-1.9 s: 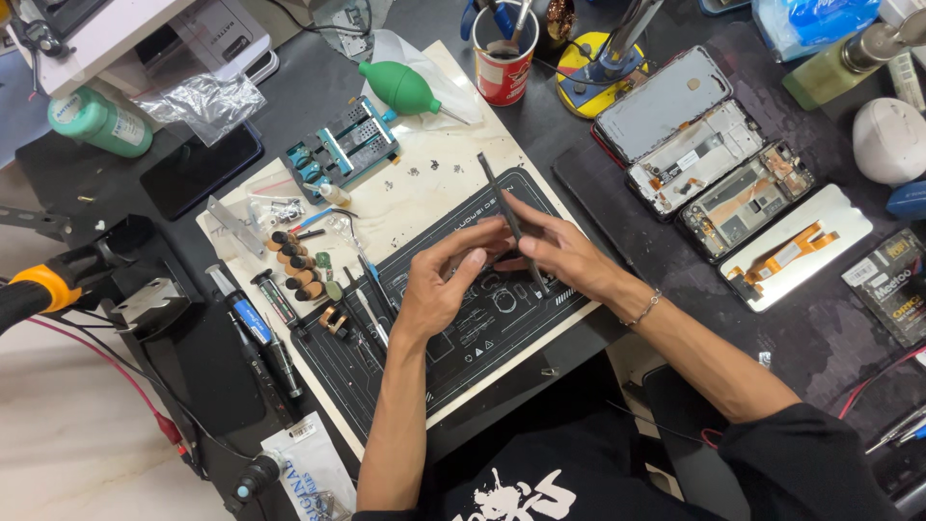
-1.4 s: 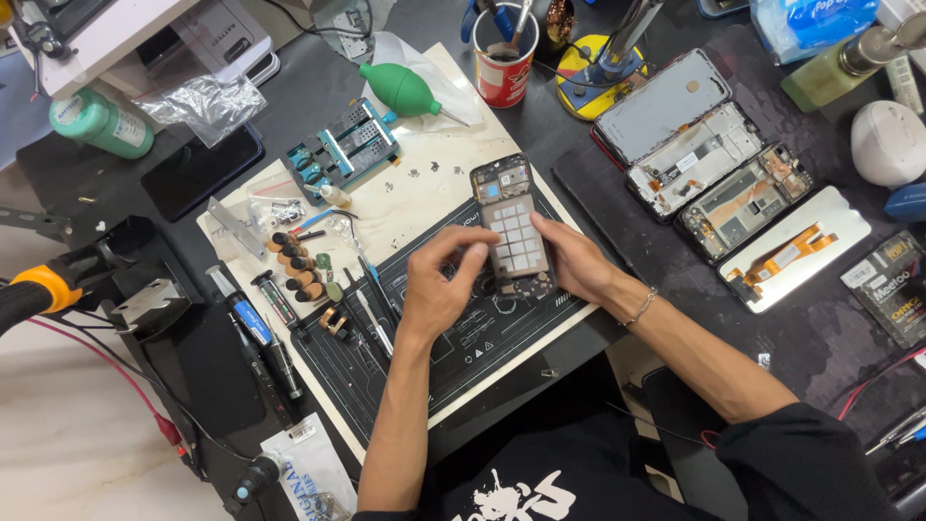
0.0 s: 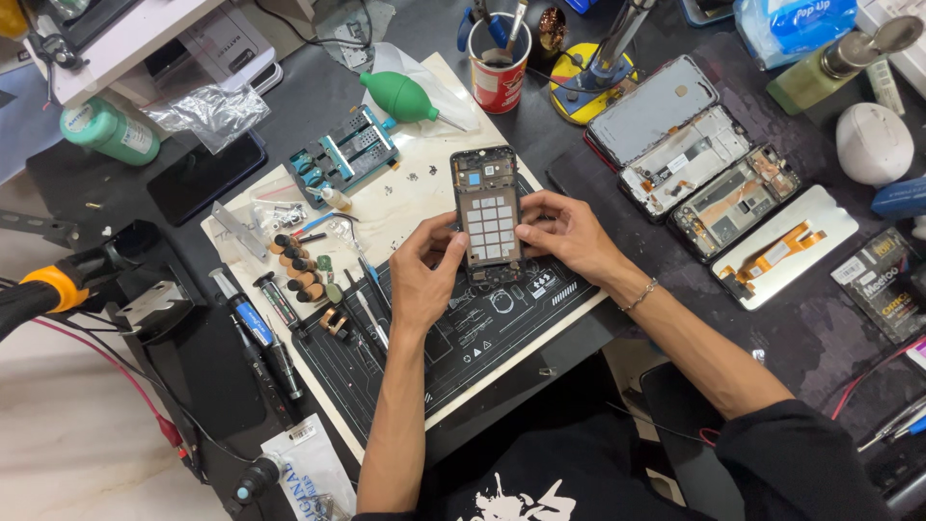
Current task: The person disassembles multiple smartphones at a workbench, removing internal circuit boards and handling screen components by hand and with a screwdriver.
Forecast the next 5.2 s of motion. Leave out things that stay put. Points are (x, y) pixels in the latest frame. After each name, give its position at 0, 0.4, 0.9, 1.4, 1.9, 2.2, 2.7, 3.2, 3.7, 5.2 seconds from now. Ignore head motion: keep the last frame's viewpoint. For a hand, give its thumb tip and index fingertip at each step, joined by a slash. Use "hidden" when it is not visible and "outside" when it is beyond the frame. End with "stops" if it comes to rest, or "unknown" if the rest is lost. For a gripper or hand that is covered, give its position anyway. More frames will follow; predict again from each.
black phone midframe with white grid panel: (489, 216) (497, 213) (522, 204) (599, 184) (721, 186) (783, 213) (799, 252) (791, 256) (792, 256) (804, 252)
left hand: (464, 238)/(457, 216) (472, 234)/(466, 209) (501, 223)/(495, 199) (581, 195)/(576, 173) (712, 186)/(712, 162) (782, 207)/(784, 186) (807, 243)/(816, 224) (798, 246)/(801, 232) (796, 243)/(801, 232) (764, 184)/(734, 193)
right hand: (519, 228)/(511, 213) (528, 227)/(523, 209) (559, 219)/(551, 201) (636, 208)/(637, 192) (760, 220)/(764, 204) (817, 249)/(829, 231) (834, 285)/(851, 270) (828, 291)/(843, 276) (829, 290)/(844, 275) (845, 245)/(829, 265)

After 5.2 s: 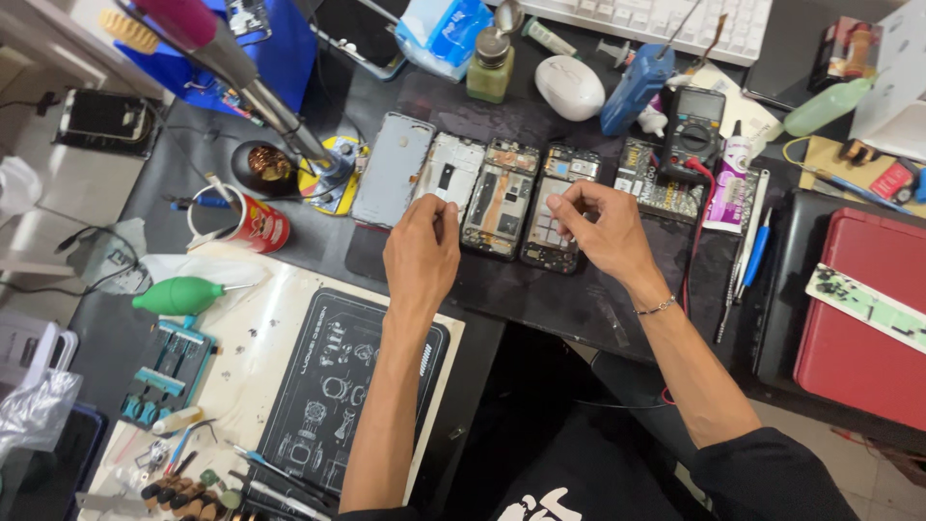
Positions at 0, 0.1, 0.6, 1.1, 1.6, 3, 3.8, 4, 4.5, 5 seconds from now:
left hand: (453, 203)/(443, 220) (438, 205)/(427, 223) (363, 217)/(358, 232) (338, 219)/(329, 211) (341, 213)/(339, 209) (345, 214)/(336, 205) (344, 215)/(342, 209) (340, 212)/(341, 206) (335, 219)/(337, 204) (346, 214)/(342, 206)
right hand: (551, 201)/(557, 218) (539, 205)/(543, 210) (472, 185)/(471, 176) (426, 132)/(417, 121) (413, 99)/(411, 95) (417, 114)/(412, 106) stops

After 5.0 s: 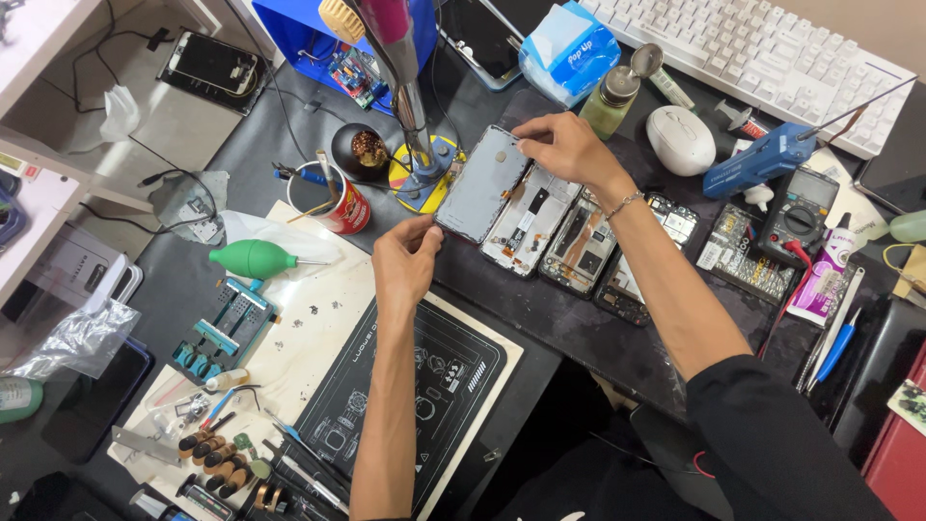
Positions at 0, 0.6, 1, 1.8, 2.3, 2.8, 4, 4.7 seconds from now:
gray phone back cover: (482, 184) (479, 182) (477, 182) (480, 183) (477, 182) (472, 179) (449, 202) (410, 295)
left hand: (435, 230)/(431, 220) (433, 222)/(430, 218) (429, 223)/(428, 215) (437, 219)/(430, 214) (434, 215)/(428, 209) (425, 219)/(425, 213) (405, 244)/(406, 240) (379, 320)/(377, 314)
right hand: (524, 147)/(518, 133) (519, 148)/(512, 130) (515, 148)/(508, 129) (516, 144)/(514, 135) (518, 141)/(516, 134) (515, 152)/(507, 133) (482, 193)/(472, 141) (440, 276)/(418, 229)

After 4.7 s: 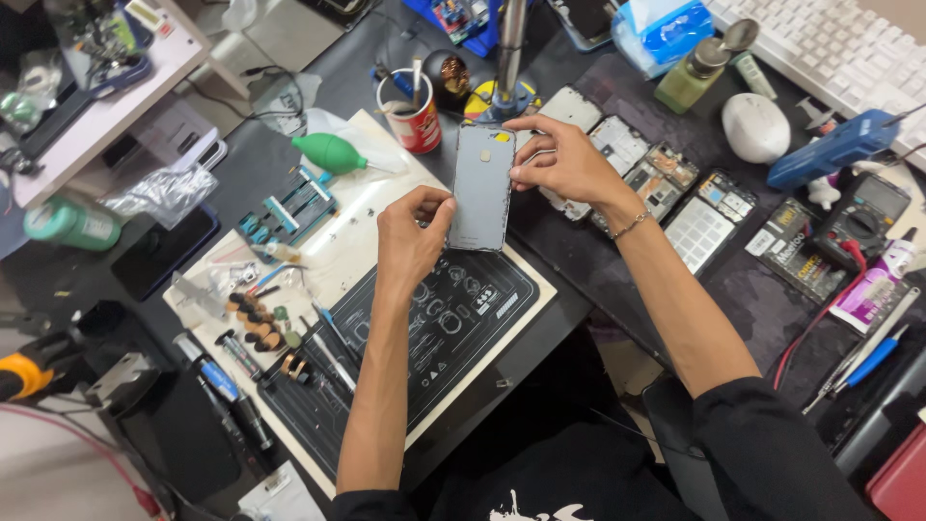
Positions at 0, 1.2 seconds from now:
gray phone back cover: (482, 188) (384, 298)
left hand: (450, 201)/(448, 198) (358, 313)/(358, 315)
right hand: (515, 176)/(505, 130) (402, 269)/(380, 238)

